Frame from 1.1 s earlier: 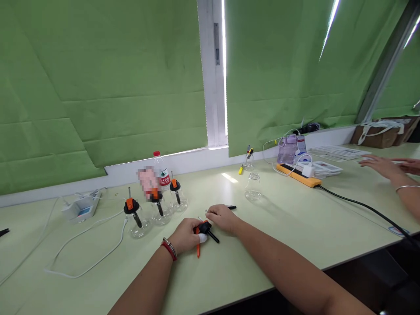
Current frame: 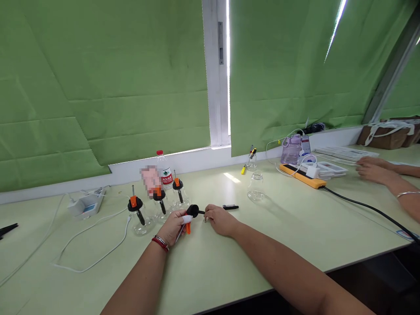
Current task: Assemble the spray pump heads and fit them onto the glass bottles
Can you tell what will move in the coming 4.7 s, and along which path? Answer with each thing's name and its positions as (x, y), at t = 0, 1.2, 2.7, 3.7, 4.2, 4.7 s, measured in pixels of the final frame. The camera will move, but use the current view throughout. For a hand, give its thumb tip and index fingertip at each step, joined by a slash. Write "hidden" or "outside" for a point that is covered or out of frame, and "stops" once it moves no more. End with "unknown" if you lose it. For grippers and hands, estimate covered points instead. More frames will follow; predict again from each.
black pump head with metal nozzle: (193, 211) (211, 196) (180, 219) stops
clear glass bottle: (163, 212) (163, 212) (161, 210) (162, 208) (208, 237) (206, 235)
black pump head with metal nozzle: (159, 195) (159, 195) (157, 193) (158, 189) (203, 204) (202, 207)
orange trigger lever: (157, 192) (157, 192) (157, 190) (155, 186) (212, 202) (212, 206)
black pump cylinder: (163, 207) (163, 207) hidden hidden (206, 230) (205, 230)
right hand: (211, 220)/(204, 222) (217, 200)/(217, 205) (203, 218)/(203, 222) (208, 209)/(208, 216) (223, 190)/(222, 204) (223, 194)/(226, 204)

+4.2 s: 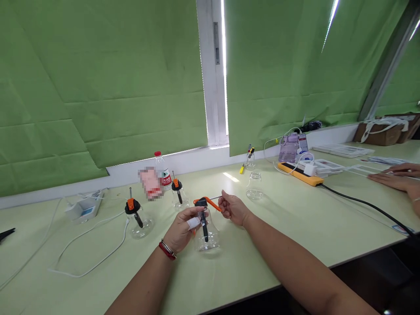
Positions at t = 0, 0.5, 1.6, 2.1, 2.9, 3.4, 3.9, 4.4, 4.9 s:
black pump head with metal nozzle: (178, 219) (178, 217) (167, 217) stops
clear glass bottle: (207, 238) (205, 236) (200, 256) (195, 256) (195, 253) stops
black pump head with metal nozzle: (201, 205) (200, 208) (194, 222) (192, 223) (190, 222) stops
orange trigger lever: (211, 202) (211, 206) (206, 219) (205, 221) (202, 218) stops
black pump cylinder: (205, 231) (204, 231) (198, 249) (195, 249) (194, 246) stops
left hand: (201, 220)/(205, 210) (183, 218)/(186, 213) (201, 215)/(202, 217) (199, 216)/(200, 216) (197, 215)/(198, 215) stops
right hand: (222, 190)/(220, 204) (221, 194)/(225, 204) (215, 200)/(221, 215) (214, 205)/(216, 212) (215, 201)/(218, 210) (214, 205)/(218, 211) (214, 212)/(216, 209) (217, 207)/(217, 206) (220, 213)/(216, 214)

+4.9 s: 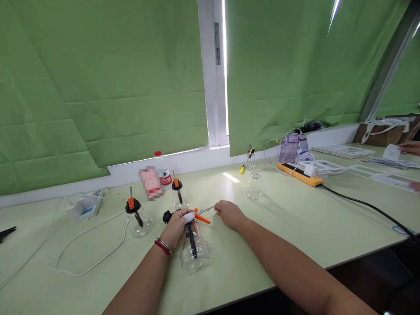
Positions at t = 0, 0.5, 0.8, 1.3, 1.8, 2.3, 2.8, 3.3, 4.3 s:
clear glass bottle: (194, 252) (199, 237) (209, 219) (212, 230) (209, 226) (212, 229) (211, 227) (209, 233) (230, 218)
black pump head with metal nozzle: (189, 221) (184, 218) (183, 214) (190, 232) (187, 230) (190, 231) (188, 230) (185, 233) (174, 223)
orange trigger lever: (201, 218) (195, 206) (189, 197) (191, 213) (186, 210) (189, 213) (187, 212) (188, 212) (177, 204)
black pump cylinder: (193, 245) (195, 232) (205, 217) (210, 229) (207, 226) (210, 228) (208, 226) (204, 230) (195, 217)
left hand: (196, 214)/(197, 214) (189, 207)/(190, 206) (188, 201)/(185, 203) (195, 215)/(195, 219) (190, 213)/(192, 220) (192, 213)/(193, 221) (192, 214)/(191, 222) (190, 214)/(193, 226) (176, 209)/(179, 219)
right hand: (220, 212)/(216, 214) (220, 195)/(220, 201) (217, 195)/(212, 215) (219, 217)/(214, 223) (217, 231)/(214, 205) (219, 226)/(214, 207) (219, 231)/(212, 212) (222, 238)/(206, 241) (245, 228)/(235, 203)

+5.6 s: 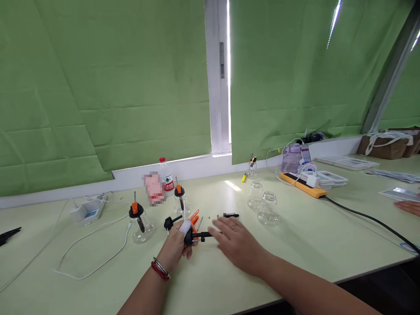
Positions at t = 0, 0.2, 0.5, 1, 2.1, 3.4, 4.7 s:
black pump head with metal nozzle: (188, 235) (188, 233) (193, 225) (198, 232) stops
orange trigger lever: (194, 215) (192, 215) (197, 246) (206, 251) stops
black pump cylinder: (206, 234) (205, 232) (211, 226) (213, 230) stops
left hand: (191, 219)/(195, 231) (185, 218)/(191, 221) (197, 232)/(190, 213) (205, 233)/(201, 240) stops
right hand: (223, 240)/(210, 228) (213, 233)/(201, 227) (213, 224)/(213, 234) (217, 230)/(214, 231) stops

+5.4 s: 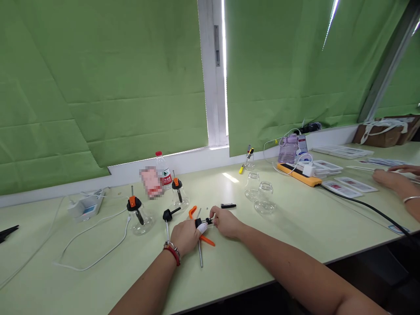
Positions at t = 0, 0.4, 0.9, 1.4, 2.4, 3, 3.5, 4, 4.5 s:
black pump cylinder: (209, 221) (210, 221) (210, 220) (210, 219) (210, 219) (225, 207) (229, 209) stops
right hand: (215, 221)/(210, 218) (216, 221)/(210, 218) (216, 221)/(210, 219) (216, 221)/(210, 217) (215, 221)/(210, 216) (227, 209)/(226, 209) (230, 206)/(231, 209) (232, 199)/(236, 205) (238, 200)/(238, 202)

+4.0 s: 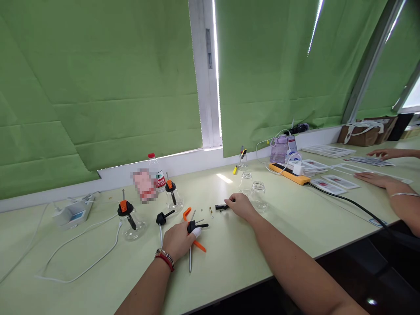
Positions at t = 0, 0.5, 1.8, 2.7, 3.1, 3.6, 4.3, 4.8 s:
black pump head with metal nozzle: (192, 227) (192, 227) (192, 227) (192, 232) (192, 232) (197, 236) (199, 235) (186, 219)
orange trigger lever: (199, 246) (199, 246) (199, 246) (196, 253) (195, 255) (194, 259) (188, 255) (184, 237)
thin metal pin: (199, 221) (200, 221) (200, 222) (202, 229) (202, 230) (195, 227) (200, 213) (198, 215)
left hand: (197, 227)/(190, 234) (198, 228)/(191, 235) (200, 228)/(190, 236) (200, 236)/(190, 238) (196, 240)/(190, 239) (200, 242)/(197, 242) (201, 247)/(205, 236) (192, 224)/(190, 213)
right hand: (226, 200)/(230, 206) (232, 201)/(232, 202) (221, 212)/(221, 209) (214, 219)/(213, 225) (210, 220)/(203, 220) (203, 231)/(209, 237) (201, 215)/(197, 217) (195, 214)/(190, 219)

